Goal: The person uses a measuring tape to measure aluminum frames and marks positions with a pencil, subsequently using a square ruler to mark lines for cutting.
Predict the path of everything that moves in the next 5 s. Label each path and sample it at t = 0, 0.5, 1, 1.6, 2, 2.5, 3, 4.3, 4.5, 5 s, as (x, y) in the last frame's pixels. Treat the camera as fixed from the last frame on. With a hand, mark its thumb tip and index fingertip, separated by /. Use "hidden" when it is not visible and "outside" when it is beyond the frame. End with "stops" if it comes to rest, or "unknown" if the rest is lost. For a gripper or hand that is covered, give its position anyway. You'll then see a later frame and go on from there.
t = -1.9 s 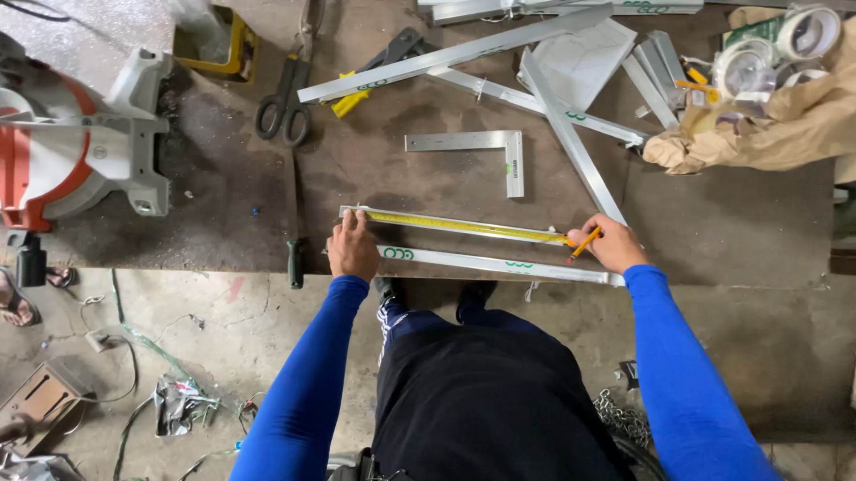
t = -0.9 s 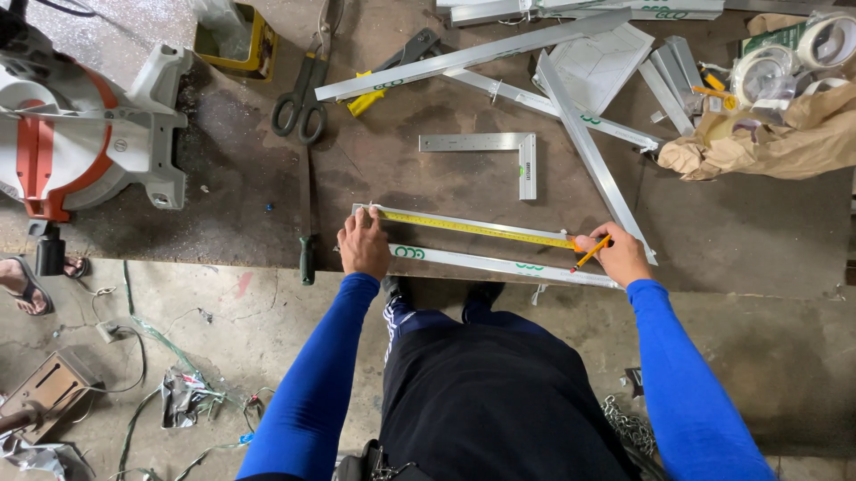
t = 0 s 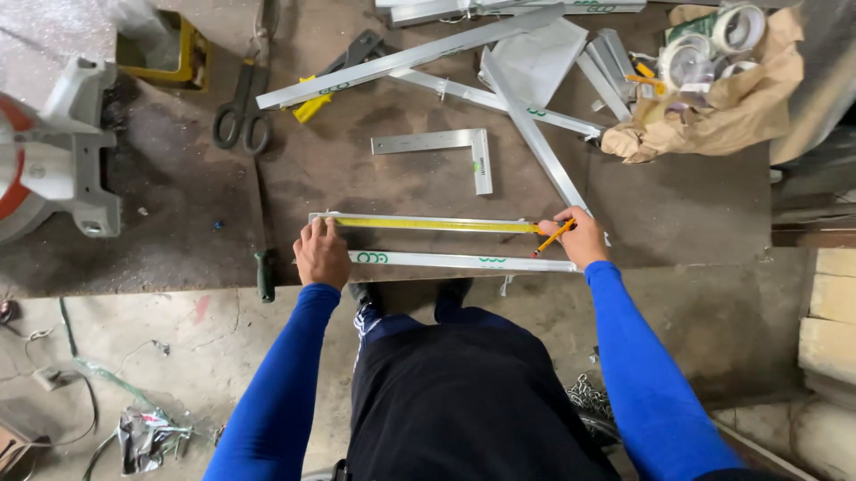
orange tape measure with yellow blade: (547, 228) (545, 226) (545, 222) (536, 218) (521, 210) stops
orange pencil: (554, 237) (558, 238) (565, 229) (433, 206) (399, 192) (400, 196) (382, 198) stops
left hand: (340, 240)/(330, 217) (343, 244)/(328, 215) (348, 246)/(330, 214) (341, 252)/(325, 216) (336, 252)/(324, 211) (330, 250)/(323, 214) (334, 257)/(328, 217) stops
right hand: (543, 226)/(560, 220) (549, 222)/(558, 217) (557, 213)/(564, 211) (395, 197)/(387, 202) (360, 196)/(355, 199) (363, 200)/(359, 201) (351, 208)/(349, 210) stops

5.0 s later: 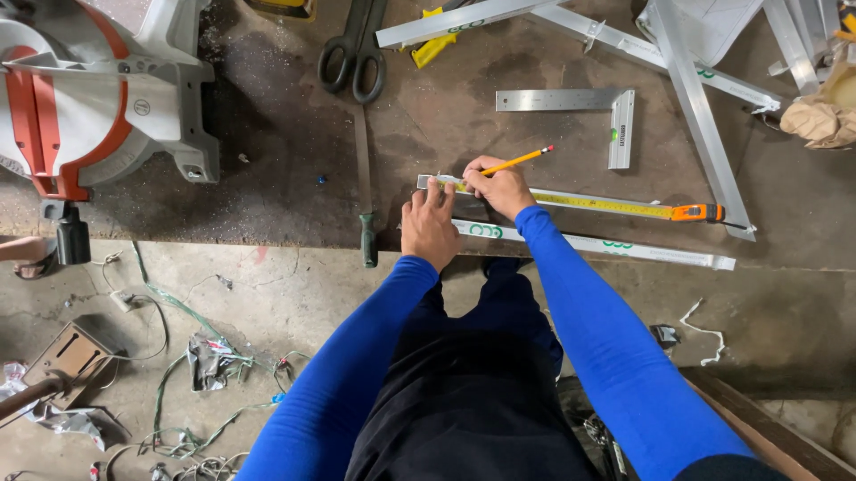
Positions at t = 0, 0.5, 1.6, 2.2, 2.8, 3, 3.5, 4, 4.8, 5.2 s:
orange pencil: (511, 163) (508, 164) (532, 175) (538, 174) (536, 173) (534, 173) (534, 174) (538, 174) (538, 177) (531, 212)
right hand: (469, 175)/(465, 179) (467, 176)/(465, 179) (488, 175)/(484, 178) (497, 178)/(493, 181) (494, 177)/(491, 181) (493, 178)/(490, 182) (494, 180)/(490, 183) (498, 177)/(493, 181) (499, 174)/(494, 177) (511, 190)/(520, 178)

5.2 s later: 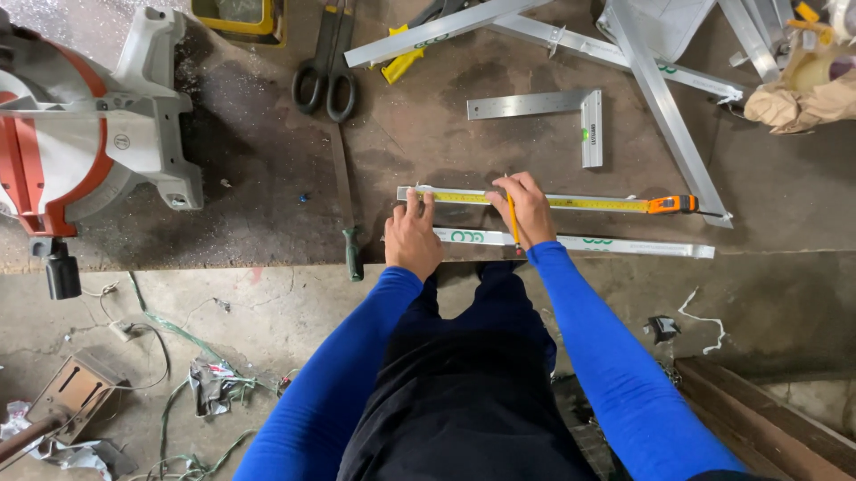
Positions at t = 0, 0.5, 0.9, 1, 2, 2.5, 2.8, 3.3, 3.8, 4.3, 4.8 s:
orange pencil: (512, 216) (544, 188) (541, 178) (541, 177) (539, 175) (539, 175) (538, 175) (538, 174) (542, 237) (539, 249) (542, 241)
right hand: (491, 196)/(498, 184) (501, 183)/(496, 184) (503, 186)/(498, 189) (502, 185)/(497, 188) (501, 183)/(496, 187) (501, 183)/(496, 188) (500, 183)/(495, 188) (498, 182)/(494, 186) (530, 219)/(530, 200) (542, 220)/(532, 201) (545, 217)/(531, 202)

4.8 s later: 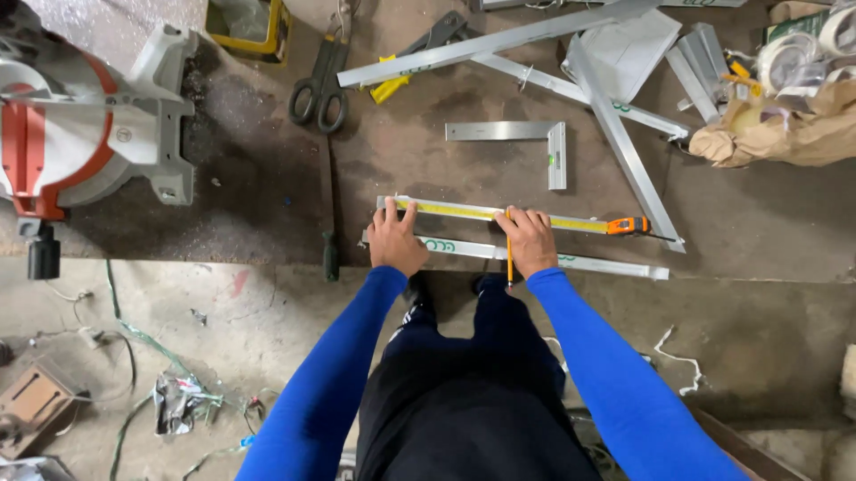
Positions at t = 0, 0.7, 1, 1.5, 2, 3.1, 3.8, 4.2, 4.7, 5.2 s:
orange pencil: (510, 250) (506, 250) (512, 235) (532, 198) (527, 195) (526, 195) (568, 219) (556, 211) stops
right hand: (513, 228)/(500, 213) (510, 231)/(497, 214) (501, 216)/(497, 205) (495, 200)/(491, 204) (490, 199)/(488, 206) (489, 200)/(487, 206) (531, 203)/(528, 206) (521, 210)/(516, 212) stops

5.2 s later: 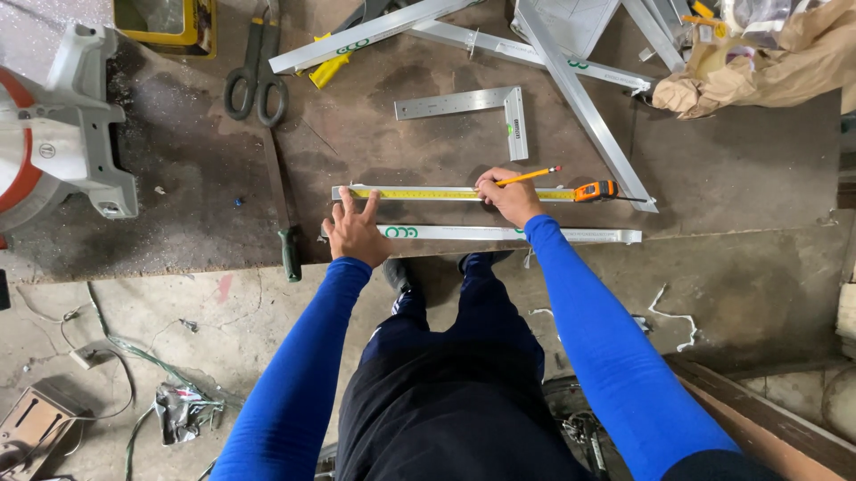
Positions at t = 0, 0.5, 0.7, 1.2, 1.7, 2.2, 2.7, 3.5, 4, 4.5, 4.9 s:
orange pencil: (520, 178) (520, 177) (519, 178) (518, 179) (519, 177) (535, 197) (504, 237) (545, 237) (553, 184) (553, 189) (553, 182)
right hand: (484, 184)/(478, 188) (484, 184)/(478, 187) (483, 183)/(478, 187) (483, 183)/(479, 186) (483, 184)/(479, 187) (497, 173)/(492, 169) (506, 214)/(499, 193) (535, 209)/(535, 195) (514, 188)/(509, 191) stops

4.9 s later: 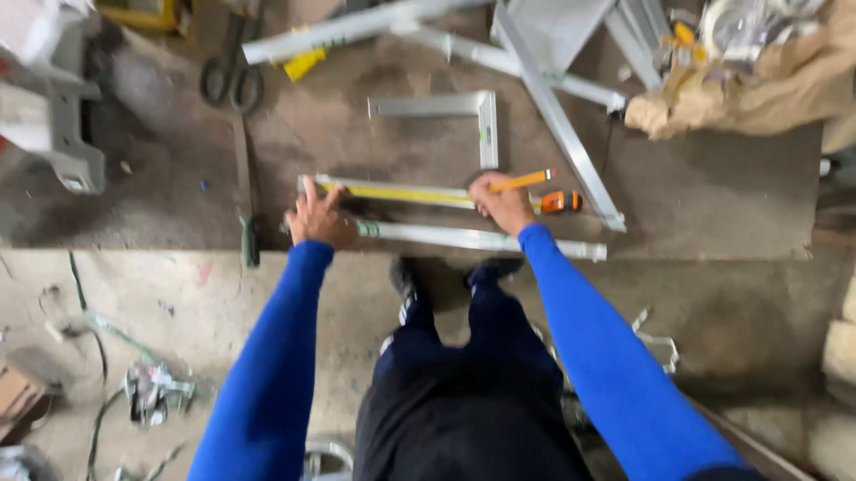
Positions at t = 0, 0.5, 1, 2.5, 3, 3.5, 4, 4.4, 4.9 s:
orange tape measure with yellow blade: (559, 202) (558, 206) (557, 204) (556, 204) (555, 200) (554, 199) (551, 198) (550, 209) (600, 212)
orange pencil: (515, 182) (513, 185) (511, 183) (509, 222) (511, 247) (513, 250) (562, 211) (557, 220) (627, 209)
right hand: (478, 192)/(474, 195) (474, 190)/(470, 193) (473, 190)/(468, 193) (487, 193)/(486, 185) (506, 221)/(506, 201) (511, 223)/(511, 202) (536, 205)/(555, 176) (541, 220)/(554, 200) (594, 210)/(610, 200)

